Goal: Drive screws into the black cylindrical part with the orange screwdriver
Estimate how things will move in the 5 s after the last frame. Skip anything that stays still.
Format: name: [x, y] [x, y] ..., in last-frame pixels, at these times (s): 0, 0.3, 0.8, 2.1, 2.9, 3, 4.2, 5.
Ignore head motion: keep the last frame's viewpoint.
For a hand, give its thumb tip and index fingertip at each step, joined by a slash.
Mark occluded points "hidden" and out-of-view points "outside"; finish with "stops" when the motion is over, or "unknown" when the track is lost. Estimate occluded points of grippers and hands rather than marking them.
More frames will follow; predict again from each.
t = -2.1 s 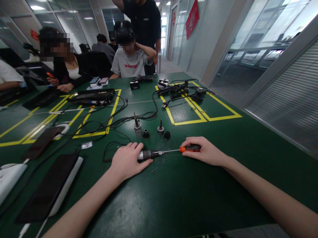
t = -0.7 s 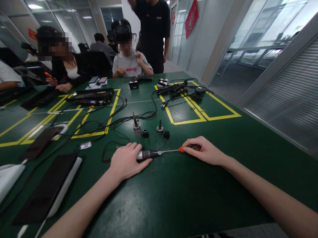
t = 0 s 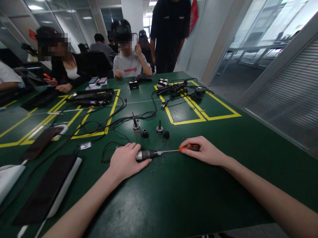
right hand: [180, 151]/[179, 152] [180, 152]/[179, 153] [179, 151]/[181, 155] [181, 152]/[179, 151] [181, 148]/[178, 150] [182, 148]/[178, 150] [183, 146]/[180, 145] [182, 144]/[180, 148]

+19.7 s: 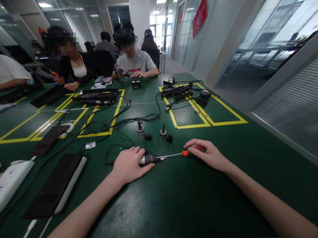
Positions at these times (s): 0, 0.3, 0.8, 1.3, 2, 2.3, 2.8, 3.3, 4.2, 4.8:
right hand: [186, 147]/[183, 150] [186, 149]/[183, 150] [186, 151]/[184, 149] [185, 152]/[183, 151] [183, 158]/[182, 157] [182, 158]/[177, 157] [178, 157]/[176, 161] [178, 156]/[176, 160] stops

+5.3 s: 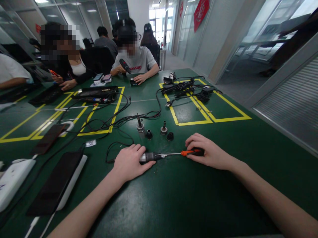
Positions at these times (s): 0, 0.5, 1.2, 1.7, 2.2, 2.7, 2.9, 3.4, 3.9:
right hand: [188, 155]/[189, 155] [185, 154]/[183, 155] stops

